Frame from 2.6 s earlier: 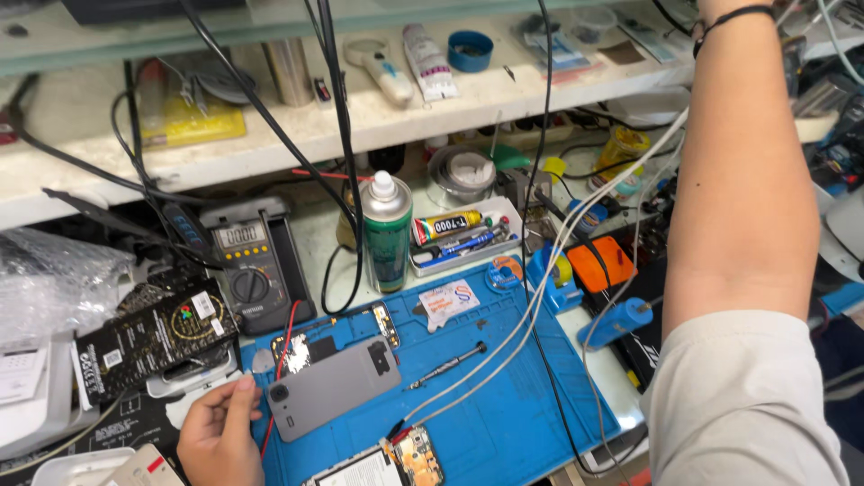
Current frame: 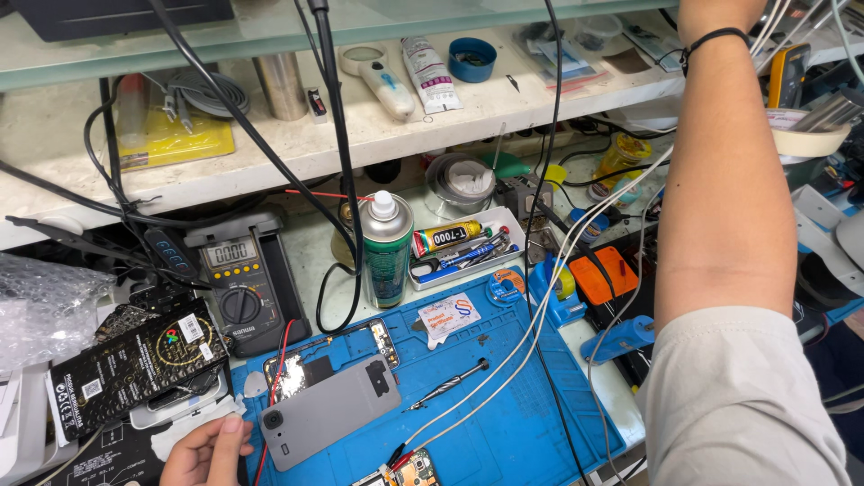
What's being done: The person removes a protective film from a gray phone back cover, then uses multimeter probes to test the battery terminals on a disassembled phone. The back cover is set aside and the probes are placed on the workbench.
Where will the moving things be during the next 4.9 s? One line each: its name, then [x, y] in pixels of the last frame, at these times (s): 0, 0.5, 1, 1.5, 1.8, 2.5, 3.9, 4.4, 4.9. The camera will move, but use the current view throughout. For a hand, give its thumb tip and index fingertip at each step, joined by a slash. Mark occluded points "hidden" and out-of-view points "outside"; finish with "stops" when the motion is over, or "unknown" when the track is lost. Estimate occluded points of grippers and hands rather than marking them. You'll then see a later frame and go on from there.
gray phone back cover: [331, 412] [331, 412] [331, 412] [331, 412] [331, 412] [331, 412] [331, 412] [340, 396] [358, 382]
left hand: [235, 420]/[228, 423] [242, 417]/[236, 419] [239, 418]/[232, 419] [247, 416]/[239, 416] [247, 418]/[239, 419] [245, 419]/[234, 426] [304, 383]/[296, 386] [304, 381]/[293, 383] [295, 382]/[284, 383]

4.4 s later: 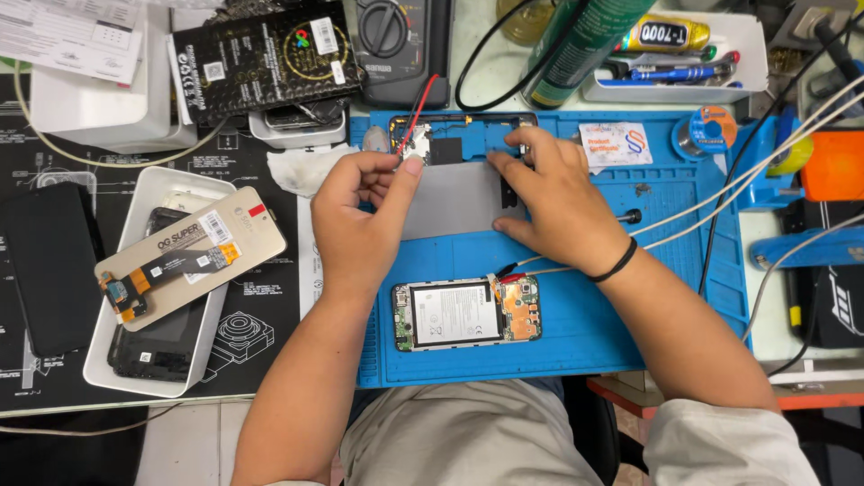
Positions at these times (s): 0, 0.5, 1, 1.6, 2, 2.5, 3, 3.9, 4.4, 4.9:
gray phone back cover: [448, 200] [478, 192] [448, 129] [487, 149] [480, 143] [465, 151] [454, 167] [447, 152] [480, 177] [476, 180]
left hand: [414, 166]/[398, 163] [403, 163]/[388, 159] [471, 204]/[461, 168] [476, 218]/[478, 183] [467, 215]/[464, 184] [462, 209]/[459, 187] [455, 210]/[447, 185] [454, 214]/[452, 192] [467, 230]/[471, 206] [466, 232]/[470, 207]
right hand: [501, 227]/[488, 159] [528, 181]/[527, 168] [515, 201]/[512, 181] [519, 182]/[514, 178] [518, 213]/[519, 208] [517, 202]/[515, 191] [529, 196]/[527, 185] [526, 207]/[518, 194] [506, 224]/[510, 213] [505, 225]/[509, 215]

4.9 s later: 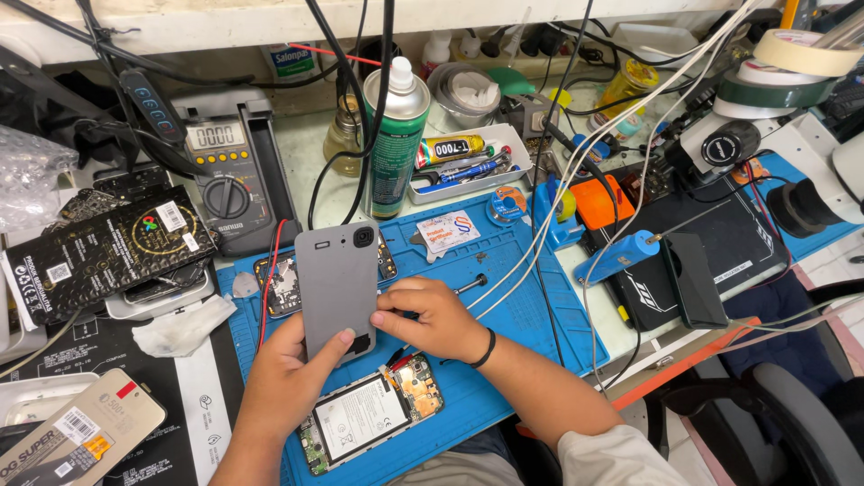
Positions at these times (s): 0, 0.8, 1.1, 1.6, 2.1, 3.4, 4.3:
gray phone back cover: [337, 293] [344, 272] [338, 290] [341, 292] [343, 294] [334, 293] [336, 288]
right hand: [376, 321]/[377, 311] [385, 317]/[385, 307] [376, 314]/[373, 306] [380, 311]/[376, 304] [382, 299]/[385, 297] [383, 325]/[375, 301] [381, 324]/[369, 299]

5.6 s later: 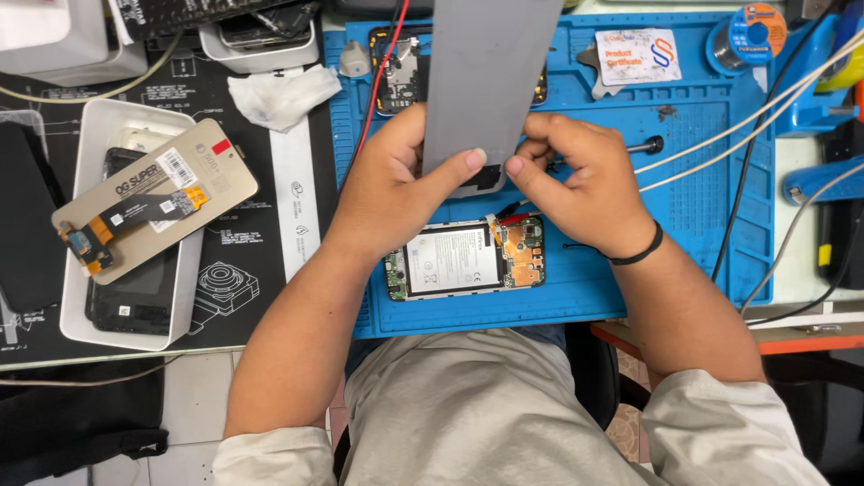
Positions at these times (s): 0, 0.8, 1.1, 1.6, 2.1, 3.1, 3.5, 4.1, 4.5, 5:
gray phone back cover: [486, 78] [479, 88] [480, 85] [486, 69] [487, 113] [454, 112] [508, 133] [531, 177] [521, 115] [447, 72]
black phone midframe: [405, 70] [405, 70] [405, 70] [405, 70] [405, 70] [405, 70] [405, 70] [405, 70] [405, 70] [428, 104]
left hand: [475, 160]/[477, 120] [473, 163]/[472, 125] [473, 162]/[472, 122] [475, 164]/[473, 126] [476, 184]/[478, 149] [443, 135]/[436, 95] [453, 151]/[440, 102] [461, 161]/[461, 120] [434, 113]/[416, 99] [380, 90]/[374, 90]
right hand: [510, 165]/[507, 128] [508, 166]/[507, 137] [510, 163]/[510, 136] [517, 165]/[519, 148] [514, 183]/[517, 177] [552, 158]/[545, 136] [610, 118]/[610, 83] [571, 199]/[573, 128] [537, 198]/[546, 78] [482, 143]/[482, 28]

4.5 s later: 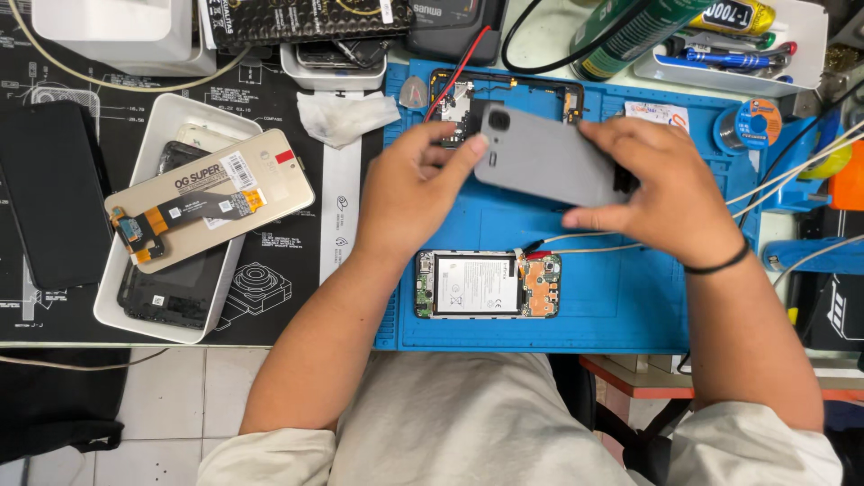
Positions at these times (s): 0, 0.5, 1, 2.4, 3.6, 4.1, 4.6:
gray phone back cover: [553, 159] [493, 116] [511, 136] [558, 158] [566, 164] [563, 163] [546, 165]
black phone midframe: [505, 97] [506, 133] [508, 168] [553, 149] [562, 149] [559, 150] [544, 153]
left hand: [479, 150]/[457, 135] [447, 126]/[428, 124] [404, 118]/[430, 127] [506, 192]/[506, 150] [532, 230]/[500, 132] [549, 245]/[497, 125] [560, 247]/[478, 130]
right hand: [562, 231]/[578, 131] [510, 178]/[523, 83] [534, 194]/[539, 104] [638, 163]/[526, 184] [643, 160]/[545, 168] [636, 161]/[539, 161] [613, 167]/[518, 180]

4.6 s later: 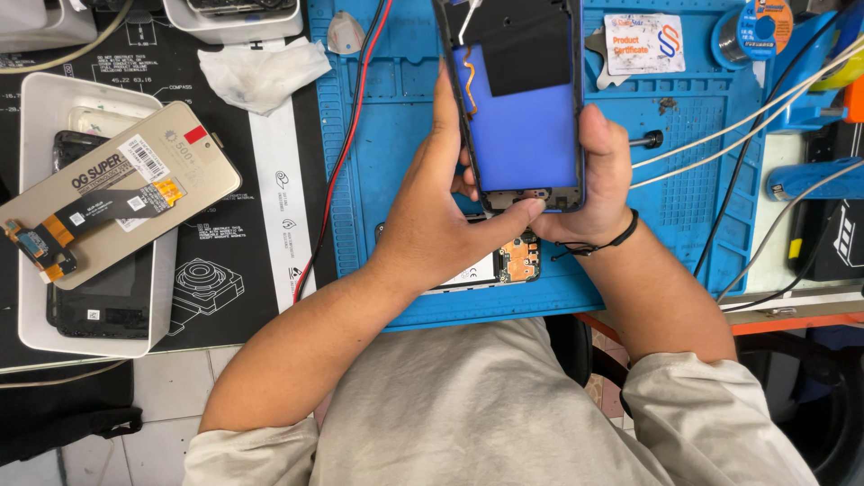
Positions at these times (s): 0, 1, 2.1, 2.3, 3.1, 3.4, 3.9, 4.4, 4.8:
gray phone back cover: [520, 108] [552, 107] [500, 88] [475, 62] [468, 43] stops
black phone midframe: [517, 92] [548, 87] [486, 132] [460, 111] hidden hidden hidden hidden hidden
left hand: [540, 208]/[433, 65] [516, 220]/[470, 72] [341, 82]/[314, 25] [341, 81]/[320, 24] [380, 69]/[357, 15] [410, 85]/[355, 43] [425, 111]/[373, 80] [429, 118]/[377, 80] [435, 125]/[384, 81]
right hand: [605, 105]/[490, 126] [651, 89]/[508, 109] [529, 164]/[541, 49] [499, 134]/[508, 27] [529, 143]/[526, 127] [582, 101]/[611, 139] [563, 127]/[580, 123] [561, 135]/[578, 128] [560, 136]/[577, 128]

